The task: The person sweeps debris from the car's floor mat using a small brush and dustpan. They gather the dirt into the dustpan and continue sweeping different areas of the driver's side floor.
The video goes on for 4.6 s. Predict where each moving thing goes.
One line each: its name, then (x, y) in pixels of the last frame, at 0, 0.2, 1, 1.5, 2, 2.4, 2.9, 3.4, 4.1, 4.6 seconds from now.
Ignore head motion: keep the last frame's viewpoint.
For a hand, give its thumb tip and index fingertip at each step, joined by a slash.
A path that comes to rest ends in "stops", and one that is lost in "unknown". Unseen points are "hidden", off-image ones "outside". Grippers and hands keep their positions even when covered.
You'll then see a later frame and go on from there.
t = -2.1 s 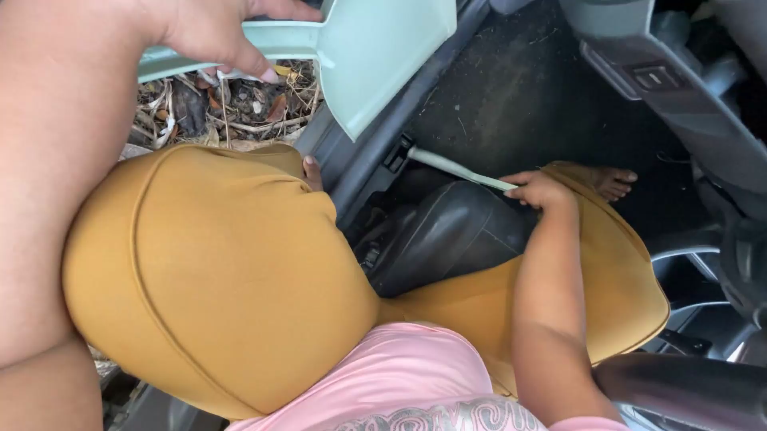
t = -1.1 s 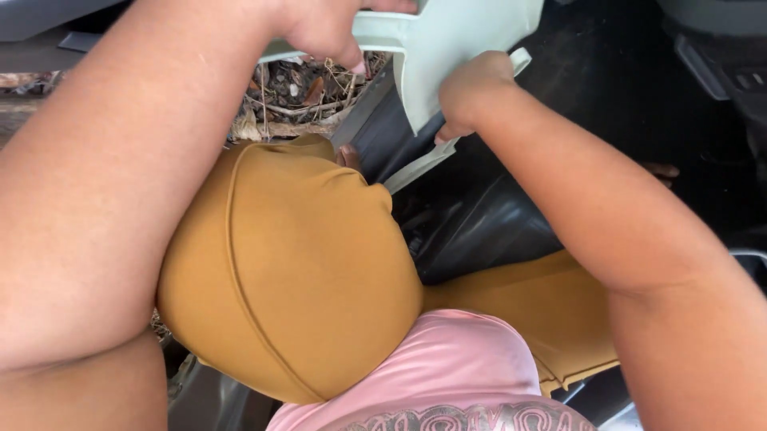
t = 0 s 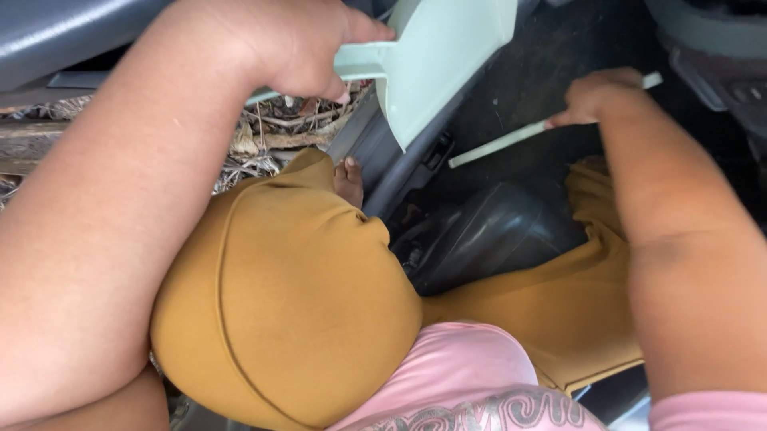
mint green dustpan: (431, 57) (430, 62) (427, 48) (425, 45) (424, 48) (422, 49) (420, 48) (422, 49) (414, 52) (424, 55)
small mint green hand brush: (537, 127) (508, 153) (495, 167) (468, 165) (497, 155) (533, 114) (524, 135) (491, 168) (568, 159) (544, 171)
left hand: (340, 100)/(393, 53) (339, 101)/(391, 47) (334, 98)/(380, 40) (325, 98)/(377, 36) (323, 95)/(377, 39) (321, 97)/(380, 45) (321, 99)/(374, 38) (320, 98)/(376, 37) (318, 100)/(370, 42) (324, 99)/(381, 51)
right hand: (541, 126)/(578, 104) (512, 152)/(531, 127) (501, 170)/(514, 158) (477, 165)/(496, 148) (511, 155)/(528, 137) (550, 121)/(583, 94) (534, 140)/(552, 121) (502, 157)/(499, 163) (525, 183)/(527, 189) (572, 176)/(608, 191)

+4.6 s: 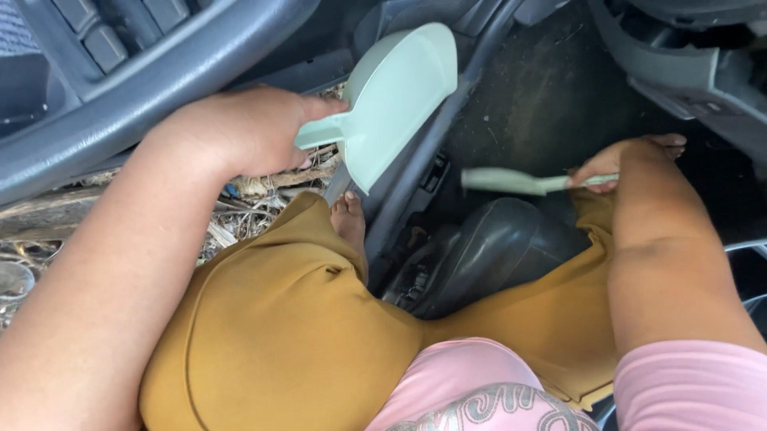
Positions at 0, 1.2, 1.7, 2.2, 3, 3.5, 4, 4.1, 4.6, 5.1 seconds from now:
mint green dustpan: (387, 110) (376, 108) (387, 110) (381, 116) (380, 113) (374, 117) (376, 122) (374, 118) (384, 120) (379, 116)
small mint green hand brush: (539, 184) (512, 183) (459, 223) (527, 142) (499, 161) (497, 173) (497, 160) (498, 153) (478, 105) (478, 107)
left hand: (300, 161)/(350, 110) (290, 159)/(344, 111) (304, 162)/(344, 110) (292, 163)/(337, 112) (294, 157)/(333, 104) (288, 158)/(329, 106) (292, 164)/(334, 114) (291, 158)/(333, 110) (297, 166)/(336, 113) (288, 163)/(332, 108)
right hand: (566, 187)/(606, 198) (524, 184)/(551, 202) (525, 214)/(543, 218) (553, 160)/(569, 191) (511, 171)/(528, 187) (510, 184)/(541, 185) (512, 172)/(526, 204) (515, 167)/(536, 189) (464, 145)/(465, 144) (466, 137)/(465, 146)

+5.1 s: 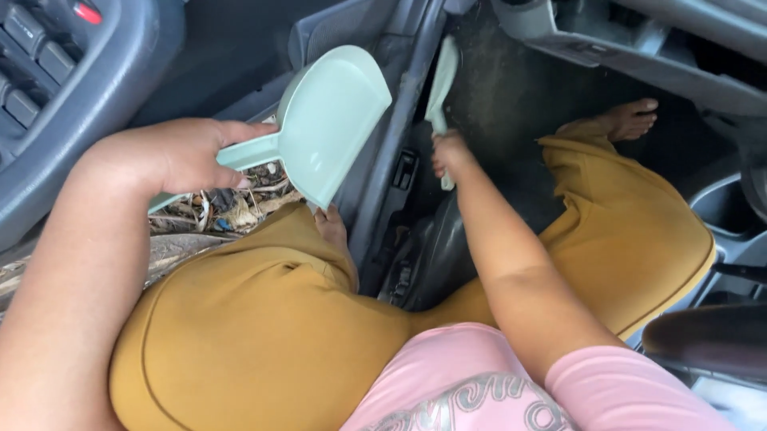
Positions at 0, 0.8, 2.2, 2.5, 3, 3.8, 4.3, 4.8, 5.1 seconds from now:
mint green dustpan: (319, 128) (320, 132) (316, 132) (313, 130) (315, 129) (318, 132) (314, 130) (302, 132) (306, 126)
small mint green hand brush: (437, 102) (469, 95) (484, 91) (456, 101) (447, 102) (472, 82) (452, 74) (470, 57) (472, 31)
left hand: (240, 185)/(275, 129) (239, 187)/(277, 133) (238, 186)/(274, 133) (237, 184)/(272, 130) (239, 185)/(274, 131) (238, 184)/(278, 134) (237, 184)/(276, 132) (228, 182)/(265, 134) (225, 182)/(267, 134)
right hand: (433, 133)/(434, 141) (453, 129)/(452, 134) (477, 126)/(471, 130) (448, 132)/(446, 140) (443, 136)/(446, 138) (465, 120)/(465, 122) (443, 104)/(446, 109) (462, 89)/(461, 95) (464, 61)/(463, 71)

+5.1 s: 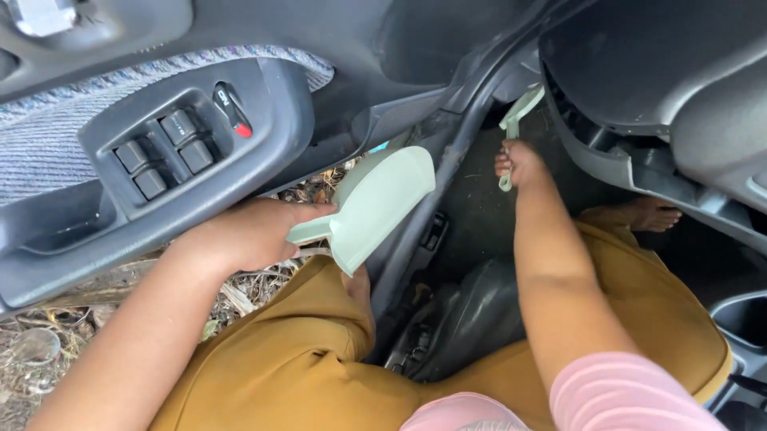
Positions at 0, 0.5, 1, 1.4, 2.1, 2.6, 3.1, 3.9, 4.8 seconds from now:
mint green dustpan: (369, 211) (367, 206) (369, 206) (376, 210) (363, 204) (366, 208) (359, 206) (361, 202) (355, 203)
small mint green hand brush: (513, 117) (504, 127) (497, 137) (515, 158) (496, 168) (507, 175) (528, 187) (509, 215) (533, 208)
left hand: (289, 255)/(332, 211) (295, 252)/(333, 206) (295, 248)/(331, 204) (300, 252)/(336, 207) (284, 244)/(324, 200) (286, 248)/(328, 205) (283, 245)/(321, 201) stops
right hand: (502, 141)/(500, 150) (488, 154)/(488, 162) (482, 167)/(482, 175) (499, 189)/(496, 196) (485, 196)/(484, 203) (499, 205)/(499, 214) (531, 220)/(537, 222) (538, 247)/(543, 240) (534, 236)/(545, 237)

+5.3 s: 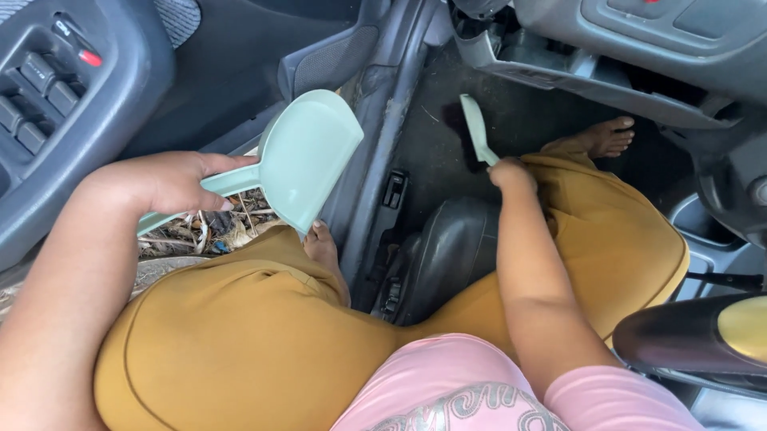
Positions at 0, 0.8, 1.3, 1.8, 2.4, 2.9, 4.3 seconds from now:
mint green dustpan: (296, 163) (297, 150) (295, 153) (298, 148) (312, 139) (302, 151) (271, 177)
small mint green hand brush: (479, 140) (483, 123) (486, 133) (482, 126) (455, 113) (449, 106) (399, 108)
left hand: (224, 208)/(258, 161) (227, 199)/(256, 151) (221, 201)/(256, 156) (223, 200)/(254, 154) (240, 194)/(269, 146) (229, 201)/(261, 154) (207, 212)/(231, 175)
right hand: (490, 167)/(501, 170) (489, 155)/(493, 165) (492, 161)/(497, 173) (486, 154)/(488, 170) (456, 144)/(460, 155) (446, 138)/(448, 152) (436, 127)/(441, 131)

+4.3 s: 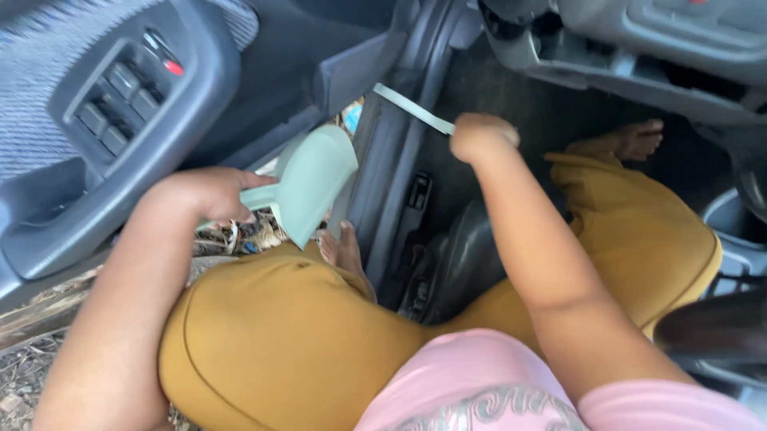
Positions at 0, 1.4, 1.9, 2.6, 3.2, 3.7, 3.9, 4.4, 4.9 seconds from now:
mint green dustpan: (308, 186) (317, 177) (320, 173) (319, 173) (317, 175) stops
small mint green hand brush: (429, 117) outside outside outside outside outside outside outside outside
left hand: (251, 219)/(270, 183) (270, 198)/(283, 171) (267, 200)/(282, 168) (264, 194)/(279, 165) (263, 195)/(278, 164) (263, 195)/(276, 163) (259, 199)/(275, 165) (257, 198)/(272, 166) (263, 202)/(282, 168)
right hand: (466, 136)/(470, 139) (473, 131)/(472, 135) (456, 7)/(458, 22) (425, 62)/(430, 77) (436, 53)/(436, 67) (425, 40)/(430, 54) (402, 28)/(422, 8) (457, 72)/outside (492, 31)/outside

